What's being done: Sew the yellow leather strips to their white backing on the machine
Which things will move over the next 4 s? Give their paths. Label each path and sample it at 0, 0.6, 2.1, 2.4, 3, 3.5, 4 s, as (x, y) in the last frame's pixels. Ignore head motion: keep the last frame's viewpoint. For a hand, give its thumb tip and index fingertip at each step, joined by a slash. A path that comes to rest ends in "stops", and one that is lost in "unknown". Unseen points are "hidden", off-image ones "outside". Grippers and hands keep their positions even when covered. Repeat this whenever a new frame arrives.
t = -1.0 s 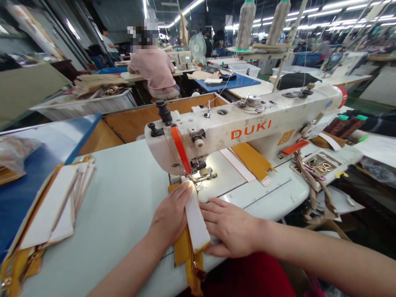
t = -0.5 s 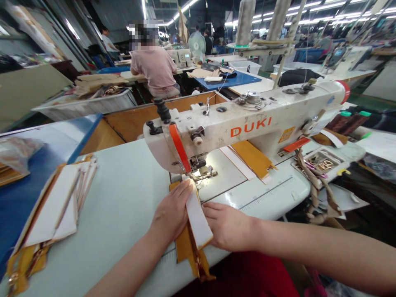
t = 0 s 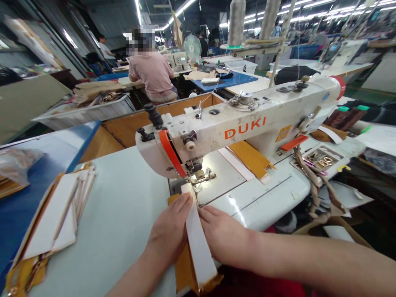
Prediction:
yellow zipper panel with white backing: (195, 246) (191, 241) (192, 242) (194, 251) (194, 260) (195, 234) (196, 231)
left hand: (186, 217)/(193, 199) (182, 229)/(193, 207) (182, 228)/(193, 207) (182, 225)/(194, 208) (188, 226)/(196, 210) (187, 202)/(194, 190) (189, 199)/(194, 189)
right hand: (194, 240)/(191, 228) (190, 252)/(188, 237) (193, 261)/(191, 243) (198, 240)/(194, 229) (195, 232)/(200, 232) (193, 209)/(197, 210) (192, 208)/(197, 208)

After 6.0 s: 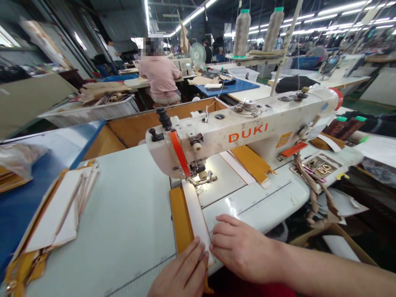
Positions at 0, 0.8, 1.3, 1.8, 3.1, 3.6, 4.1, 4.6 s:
yellow zipper panel with white backing: (189, 224) (187, 214) (184, 190) (188, 192) (145, 292) (159, 268) (159, 254) (171, 236)
left hand: (195, 273)/(208, 258) (195, 257)/(206, 245) (188, 214)/(196, 206) (184, 192)/(190, 189) (151, 238)/(153, 236) (157, 206)/(159, 203) (157, 196)/(154, 202) (155, 180)/(157, 177)
right hand: (216, 256)/(218, 258) (213, 240)/(216, 244) (199, 205)/(204, 207) (197, 192)/(203, 197) (219, 251)/(208, 251) (167, 288)/(161, 256) (170, 277)/(163, 249) (194, 224)/(190, 208)

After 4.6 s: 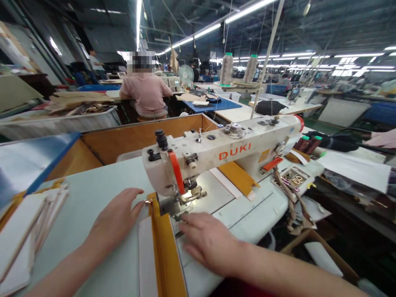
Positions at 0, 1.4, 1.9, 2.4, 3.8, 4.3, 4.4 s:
yellow zipper panel with white backing: (160, 256) (160, 256) (175, 273) (181, 274) (173, 266) stops
white-backed yellow leather strip: (226, 182) outside (164, 285) (169, 282) (181, 263) stops
left hand: (143, 200)/(145, 197) (139, 271)/(151, 241) (152, 260)/(163, 234) (155, 257)/(169, 228) (169, 251)/(181, 224) (169, 250)/(181, 226) (169, 248)/(181, 226)

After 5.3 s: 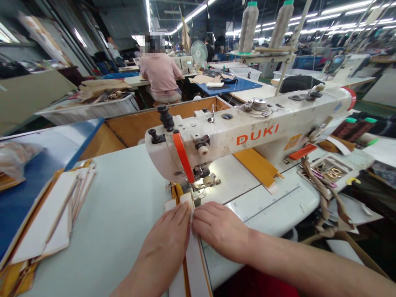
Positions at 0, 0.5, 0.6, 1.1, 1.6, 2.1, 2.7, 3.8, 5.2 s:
yellow zipper panel with white backing: (186, 256) (189, 249) (191, 244) (195, 236) (194, 237) (196, 237) (192, 228) (191, 227) (189, 217)
white-backed yellow leather strip: (194, 254) (195, 249) (198, 244) (202, 237) (202, 237) (204, 237) (201, 226) (201, 225) (199, 217)
left hand: (182, 226)/(193, 209) (182, 227)/(193, 209) (185, 222)/(194, 205) (192, 210)/(198, 197) (193, 207)/(198, 195) (194, 226)/(200, 207) (201, 289)/(217, 273) (206, 288)/(220, 274) (198, 265)/(209, 254)
right hand: (194, 230)/(198, 232) (194, 232)/(202, 234) (196, 226)/(204, 228) (198, 216)/(204, 218) (198, 213)/(203, 215) (206, 223)/(201, 219) (230, 269)/(220, 262) (230, 271)/(218, 263) (219, 252)/(223, 254)

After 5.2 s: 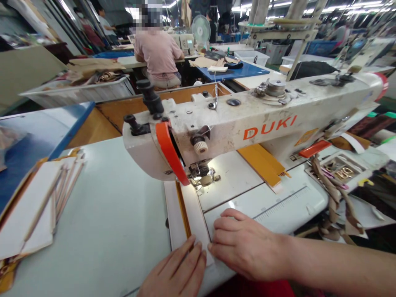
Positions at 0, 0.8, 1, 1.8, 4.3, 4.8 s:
yellow zipper panel with white backing: (184, 216) (180, 188) (181, 188) (149, 228) hidden hidden
white-backed yellow leather strip: (196, 216) (190, 189) (189, 188) (162, 225) hidden hidden
left hand: (193, 271)/(205, 257) (182, 200)/(191, 193) (179, 191)/(188, 188) (138, 272)/(145, 248) unknown
right hand: (216, 256)/(220, 258) (196, 200)/(197, 197) (197, 197)/(200, 198) (175, 258)/(166, 252) unknown

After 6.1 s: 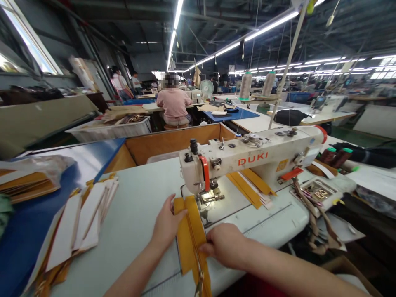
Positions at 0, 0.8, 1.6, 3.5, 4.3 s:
yellow zipper panel: (192, 239) (195, 231) (195, 229) (191, 229) (197, 247)
white-backed yellow leather strip: hidden hidden (247, 181) (213, 252) (184, 276)
left hand: (184, 207)/(177, 194) (194, 232)/(194, 212) (193, 239)/(196, 216) (213, 262)/(216, 255) (172, 246)/(182, 225)
right hand: (202, 250)/(208, 256) (248, 194)/(249, 190) (249, 190)/(244, 180) (229, 230)/(225, 232) (205, 273)/(195, 260)

